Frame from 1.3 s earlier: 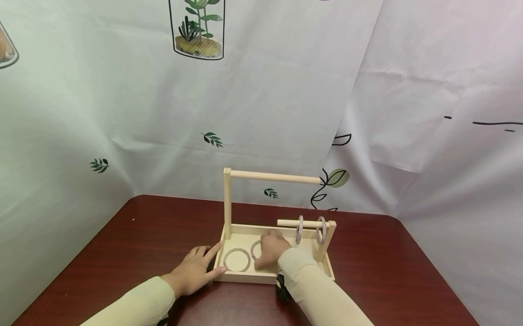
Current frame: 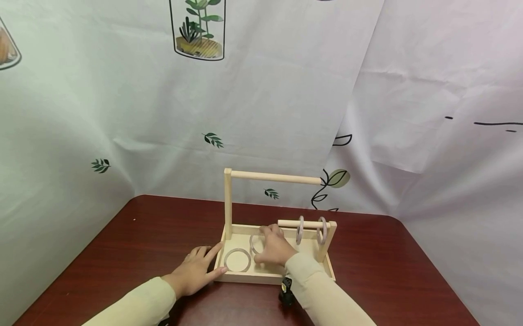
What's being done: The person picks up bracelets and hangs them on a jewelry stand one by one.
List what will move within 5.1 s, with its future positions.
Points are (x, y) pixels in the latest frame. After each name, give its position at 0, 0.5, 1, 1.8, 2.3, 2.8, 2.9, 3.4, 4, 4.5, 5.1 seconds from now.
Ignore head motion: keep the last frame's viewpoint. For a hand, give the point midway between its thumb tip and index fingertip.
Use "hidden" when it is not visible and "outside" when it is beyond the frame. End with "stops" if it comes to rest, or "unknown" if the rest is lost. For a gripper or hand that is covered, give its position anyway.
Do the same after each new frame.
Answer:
pale lilac bangle: (260, 244) (256, 241) (253, 238) (249, 231) (261, 217) (278, 210) (283, 209) (302, 206) (321, 203) (328, 199) (326, 193)
right hand: (255, 247) (251, 244) (247, 244) (243, 233) (255, 219) (272, 211) (276, 210) (297, 205) (317, 202) (325, 198) (324, 192)

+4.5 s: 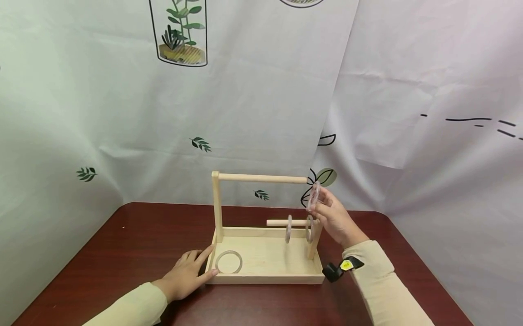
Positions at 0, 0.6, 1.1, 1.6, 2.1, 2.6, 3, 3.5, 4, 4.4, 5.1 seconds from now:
pale lilac bangle: (314, 197) (312, 191) (306, 190) (300, 188) (295, 187) (284, 188) (275, 188) (262, 186) (252, 186) (243, 187) (233, 186)
right hand: (310, 197) (310, 190) (304, 186) (296, 185) (290, 187) (279, 188) (269, 188) (256, 187) (245, 186) (235, 187) (226, 187)

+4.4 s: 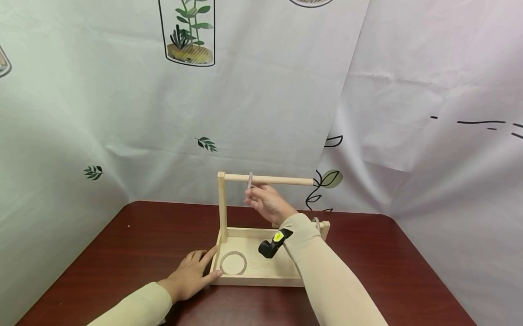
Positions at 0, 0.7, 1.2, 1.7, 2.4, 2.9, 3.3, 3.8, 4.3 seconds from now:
pale lilac bangle: (249, 187) (239, 187) stops
right hand: (241, 188) (232, 187) (228, 187) (230, 187) (230, 185) (230, 187) (230, 194) (234, 205) (230, 221)

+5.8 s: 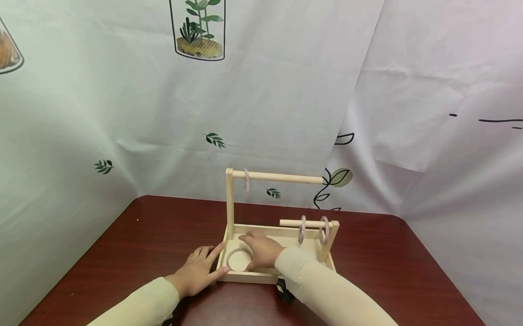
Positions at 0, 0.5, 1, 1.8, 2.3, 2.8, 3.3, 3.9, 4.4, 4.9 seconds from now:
pale lilac bangle: (239, 260) (239, 260) (239, 260) (240, 261) (242, 260) (244, 254) (247, 247) (248, 244) (246, 239) (250, 231)
right hand: (238, 258) (236, 262) (235, 264) (236, 268) (238, 268) (241, 261) (243, 253) (244, 249) (238, 246) (243, 234)

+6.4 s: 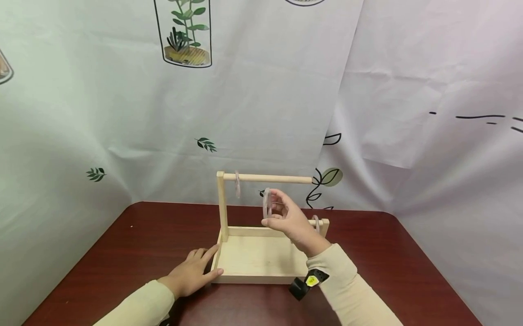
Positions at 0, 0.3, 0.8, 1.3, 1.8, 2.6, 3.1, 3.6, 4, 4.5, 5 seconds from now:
pale lilac bangle: (267, 206) (278, 200) (292, 196) (303, 192) (312, 186) (307, 184) (301, 186) (292, 186) (287, 187) (280, 186) (274, 186)
right hand: (262, 207) (272, 200) (288, 195) (300, 192) (309, 186) (305, 183) (295, 185) (286, 185) (281, 186) (275, 186) (268, 186)

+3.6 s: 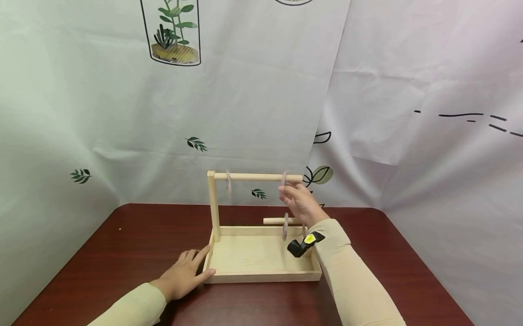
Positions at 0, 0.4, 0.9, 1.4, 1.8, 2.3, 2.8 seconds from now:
pale lilac bangle: (284, 185) (278, 185) (272, 185) (265, 185) (261, 186) stops
right hand: (277, 184) (272, 185) (266, 185) (259, 185) stops

